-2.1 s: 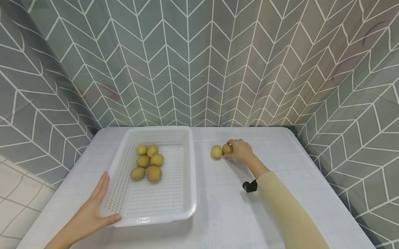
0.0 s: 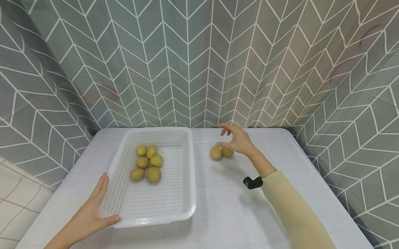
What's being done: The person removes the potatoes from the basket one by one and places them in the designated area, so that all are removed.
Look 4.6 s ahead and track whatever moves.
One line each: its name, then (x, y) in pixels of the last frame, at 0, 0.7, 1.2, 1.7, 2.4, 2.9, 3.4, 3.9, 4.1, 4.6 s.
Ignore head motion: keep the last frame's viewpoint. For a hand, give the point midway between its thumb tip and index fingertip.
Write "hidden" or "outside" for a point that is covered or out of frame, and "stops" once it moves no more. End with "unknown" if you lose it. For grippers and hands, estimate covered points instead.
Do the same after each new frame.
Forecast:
right hand: (216, 136) (203, 133) (191, 133) (180, 136) (158, 140) (143, 144) (135, 148) (133, 160) (133, 162) (141, 170)

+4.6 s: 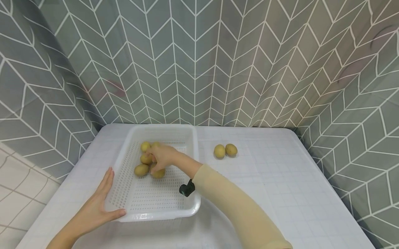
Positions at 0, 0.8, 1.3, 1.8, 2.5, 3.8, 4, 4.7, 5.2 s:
large oval potato: (158, 172) (156, 172) (155, 174) (144, 160) (142, 140) (160, 126) (165, 125) (181, 122) (191, 122)
right hand: (146, 166) (155, 173) (155, 176) (141, 162) (137, 141) (155, 126) (160, 125) (177, 122) (188, 123)

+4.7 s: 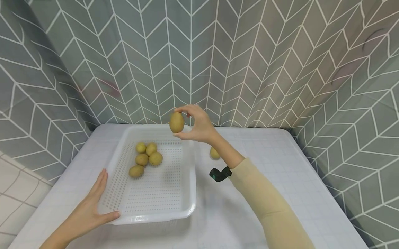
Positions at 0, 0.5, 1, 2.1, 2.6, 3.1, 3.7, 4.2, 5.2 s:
large oval potato: (176, 122) (187, 123) (201, 121) (225, 122) (232, 121) (239, 122) (247, 126) (248, 130) (243, 144)
right hand: (173, 123) (184, 124) (198, 121) (222, 122) (229, 121) (236, 122) (245, 126) (247, 131) (242, 146)

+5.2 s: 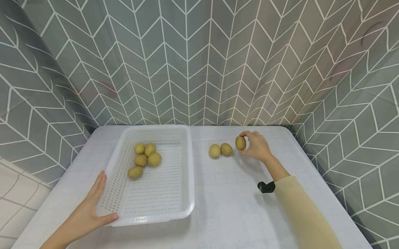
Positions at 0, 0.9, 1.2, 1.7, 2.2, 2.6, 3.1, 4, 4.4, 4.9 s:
large oval potato: (241, 143) (238, 149) stops
right hand: (240, 144) (237, 151) (236, 151) (237, 151) (237, 145) (231, 138) (222, 134) (206, 130) (199, 130) (190, 130)

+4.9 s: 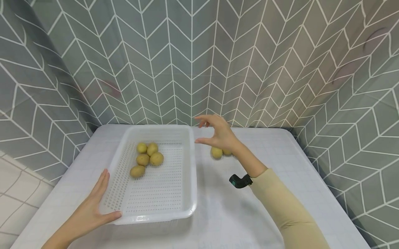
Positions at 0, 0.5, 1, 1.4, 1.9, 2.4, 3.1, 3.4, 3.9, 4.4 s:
right hand: (194, 131) (180, 132) (165, 135) (152, 139) (135, 145) (129, 150) (126, 164) (126, 170) (132, 172) (134, 170)

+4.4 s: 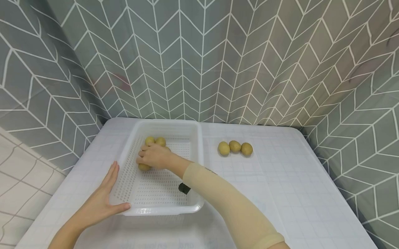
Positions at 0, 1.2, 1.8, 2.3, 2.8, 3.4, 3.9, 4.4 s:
yellow-brown potato: (145, 167) (147, 167) (141, 146) (142, 134) (149, 127) (167, 122) (178, 117) (195, 115)
right hand: (142, 164) (143, 167) (138, 149) (138, 135) (145, 129) (162, 123) (173, 117) (191, 114)

